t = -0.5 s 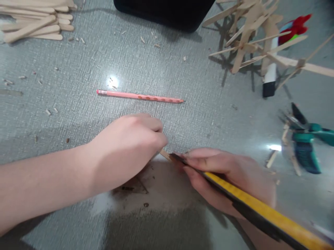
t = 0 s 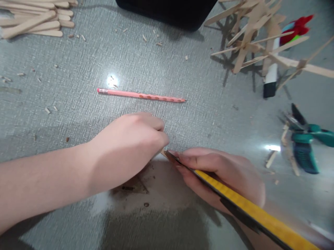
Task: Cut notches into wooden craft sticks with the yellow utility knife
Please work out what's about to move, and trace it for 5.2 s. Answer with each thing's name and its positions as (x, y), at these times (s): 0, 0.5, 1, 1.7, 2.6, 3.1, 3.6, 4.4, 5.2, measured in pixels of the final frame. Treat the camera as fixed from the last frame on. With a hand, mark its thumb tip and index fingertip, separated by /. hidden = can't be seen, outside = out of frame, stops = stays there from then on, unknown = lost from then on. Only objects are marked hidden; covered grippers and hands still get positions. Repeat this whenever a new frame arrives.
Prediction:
yellow utility knife: (243, 206) (242, 207) (242, 207) (233, 214) (241, 209) (225, 214) (227, 214) (256, 206) (263, 183)
wooden craft stick: (164, 153) (163, 153) (164, 153) hidden (163, 152) (163, 152) (163, 153) (166, 154) (174, 153)
right hand: (182, 163)/(178, 168) (182, 163)/(182, 167) (183, 163)/(182, 169) (182, 166)/(184, 177) (180, 166)/(179, 169) (179, 169)/(180, 178) (183, 168)/(185, 184) (187, 166)/(189, 167) (200, 159)/(205, 157)

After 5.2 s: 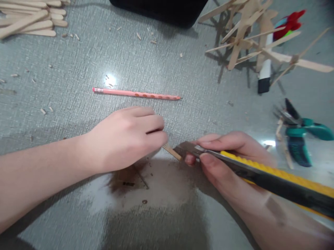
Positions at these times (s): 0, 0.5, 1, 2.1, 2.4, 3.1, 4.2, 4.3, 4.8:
yellow utility knife: (256, 176) (248, 196) (234, 203) (261, 193) (276, 197) (233, 209) (222, 213) (222, 213) (213, 217)
wooden craft stick: (170, 151) (166, 149) (164, 148) (173, 149) (160, 155) (161, 157) stops
left hand: (157, 135)/(154, 143) (160, 134)/(156, 147) (162, 136)/(158, 147) (163, 153)/(156, 157) (156, 155)/(176, 148) (156, 163)/(179, 148) stops
right hand: (196, 155)/(200, 153) (180, 158)/(180, 158) (178, 160)/(177, 163) (191, 155)/(191, 151) (212, 162)/(215, 160) (180, 168)/(175, 172) (178, 172)/(172, 178) (177, 172)/(170, 177) (176, 173)/(181, 191)

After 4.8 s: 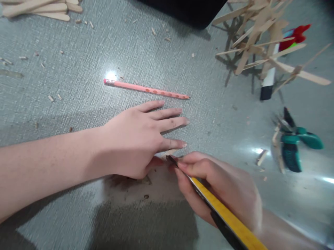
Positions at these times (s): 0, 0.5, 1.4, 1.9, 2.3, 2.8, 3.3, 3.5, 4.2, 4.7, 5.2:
yellow utility knife: (218, 211) (219, 211) (226, 214) (254, 214) (234, 219) (227, 217) (211, 217) (207, 217) (251, 200) (279, 195) (261, 209)
wooden craft stick: (167, 153) (173, 148) (174, 152) (167, 158) (169, 163) hidden hidden hidden (166, 165) (176, 148) (181, 146)
left hand: (158, 161)/(185, 147) (165, 156)/(157, 157) (163, 177)/(158, 176) (151, 146)/(147, 154) (151, 155)/(150, 161) (153, 163)/(150, 168) (157, 166)/(153, 168) (157, 167)/(153, 168) (161, 145)/(162, 157) (175, 184)/(168, 171) (169, 168)/(165, 167)
right hand: (181, 168)/(186, 186) (180, 168)/(179, 175) (185, 172)/(183, 174) (190, 172)/(193, 176) (186, 179)/(183, 181) (184, 176)/(178, 179) unknown

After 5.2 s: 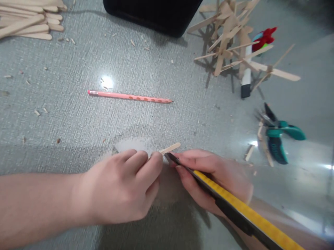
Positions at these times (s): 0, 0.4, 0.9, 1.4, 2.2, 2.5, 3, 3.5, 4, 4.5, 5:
yellow utility knife: (235, 206) (232, 204) (212, 205) (222, 202) (214, 205) (222, 206) (251, 206) (251, 207) (234, 204) (220, 209) (226, 208)
wooden craft stick: (167, 150) (169, 148) (169, 148) (169, 148) (170, 148) (170, 148) (154, 147) (162, 157) stops
clear triangle ruler: (115, 151) (115, 151) (115, 151) (115, 151) (115, 151) (115, 151) (107, 135) (114, 128) hidden hidden hidden
left hand: (156, 173)/(154, 171) (157, 167)/(154, 174) (158, 168)/(154, 182) (161, 166)/(156, 179) (160, 167)/(155, 181) (163, 168)/(155, 181) (156, 164)/(153, 162) (161, 156)/(172, 142) (152, 161)/(173, 142) (154, 161)/(174, 142) (151, 160)/(173, 141)
right hand: (181, 165)/(176, 163) (181, 165)/(176, 163) (177, 167)/(176, 180) (179, 168)/(176, 170) (178, 167)/(175, 172) (179, 167)/(179, 170) (186, 165)/(187, 166) (183, 168)/(185, 174) (178, 166)/(176, 172) (174, 168)/(176, 180) (177, 167)/(176, 177)

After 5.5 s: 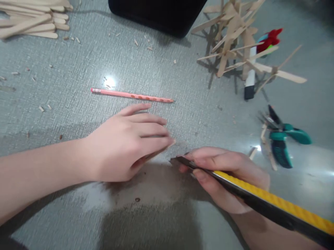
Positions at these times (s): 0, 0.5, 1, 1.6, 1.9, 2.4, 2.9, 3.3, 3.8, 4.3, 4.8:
yellow utility knife: (253, 197) (239, 206) (231, 205) (226, 204) (216, 209) (226, 205) (208, 212) (195, 215) (210, 215) (237, 204) (230, 212)
wooden craft stick: (162, 156) (161, 158) (160, 159) (161, 159) (161, 158) (162, 159) (162, 160) (162, 161) (163, 163) (162, 165) (158, 164)
left hand: (152, 154)/(169, 151) (147, 145)/(151, 157) (145, 144)/(147, 161) (141, 148)/(145, 163) (139, 152)/(144, 163) (145, 151)/(148, 161) (155, 159)/(150, 164) (152, 159)/(148, 166) (153, 151)/(151, 163) (146, 153)/(145, 168) (147, 147)/(148, 165)
right hand: (192, 168)/(195, 168) (180, 168)/(179, 168) (174, 166)/(172, 169) (176, 167)/(171, 170) (175, 169)/(173, 177) (179, 171)/(176, 176) (174, 174)/(166, 179) (174, 174)/(160, 173) (179, 176)/(171, 183) (177, 171)/(178, 174) (172, 171)/(170, 176)

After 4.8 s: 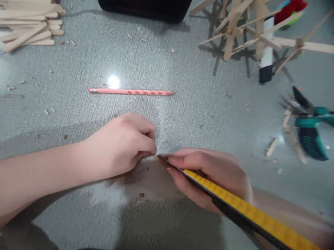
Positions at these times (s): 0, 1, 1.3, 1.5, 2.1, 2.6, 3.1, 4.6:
yellow utility knife: (235, 208) (217, 204) (205, 212) (207, 212) (245, 206) (262, 187) (254, 207) (234, 205)
wooden craft stick: (160, 160) (158, 160) (156, 159) (156, 159) (158, 163) (152, 145) (162, 152) (164, 140)
left hand: (147, 143)/(150, 160) (150, 146)/(149, 157) (149, 141)/(146, 157) (149, 141)/(146, 157) (154, 148)/(151, 152) (165, 177)/(163, 168) (150, 173)/(148, 172) (157, 172)/(154, 167)
right hand: (174, 166)/(170, 171) (169, 168)/(166, 170) (164, 170)/(174, 187) (165, 170)/(176, 188) (184, 169)/(180, 170) (201, 162)/(207, 163) (186, 163)/(182, 158) (173, 158)/(168, 160)

